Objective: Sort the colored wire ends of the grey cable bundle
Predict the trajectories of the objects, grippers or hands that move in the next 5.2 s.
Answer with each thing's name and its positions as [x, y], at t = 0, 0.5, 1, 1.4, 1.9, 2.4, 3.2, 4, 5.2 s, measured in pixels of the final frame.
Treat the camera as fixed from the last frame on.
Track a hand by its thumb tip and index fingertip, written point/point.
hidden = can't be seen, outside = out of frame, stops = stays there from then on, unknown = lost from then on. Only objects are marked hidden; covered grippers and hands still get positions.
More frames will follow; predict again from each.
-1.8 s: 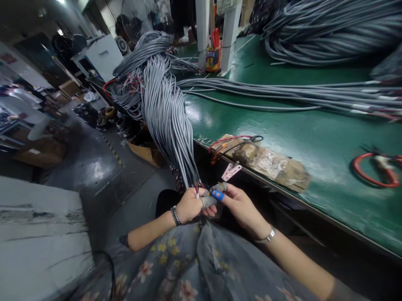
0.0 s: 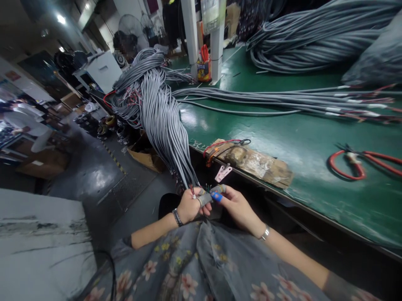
grey cable with colored wire ends: [203, 197] [203, 197] [205, 198] [209, 191] [210, 192] [210, 191] [205, 193] [209, 192] [208, 190]
left hand: [214, 195]/[208, 203] [214, 194]/[209, 202] [216, 196]/[210, 202] [220, 191]/[216, 196] [220, 192]/[216, 196] [221, 190]/[217, 196] [215, 191]/[209, 197] [221, 190]/[215, 197] [217, 190]/[214, 195]
right hand: [213, 195]/[213, 195] [212, 193]/[213, 197] [234, 173]/[220, 181] [227, 167]/[217, 175] [227, 168]/[218, 173] [227, 168]/[216, 171] [226, 169]/[219, 173] [230, 164]/[218, 168] [227, 165]/[218, 168]

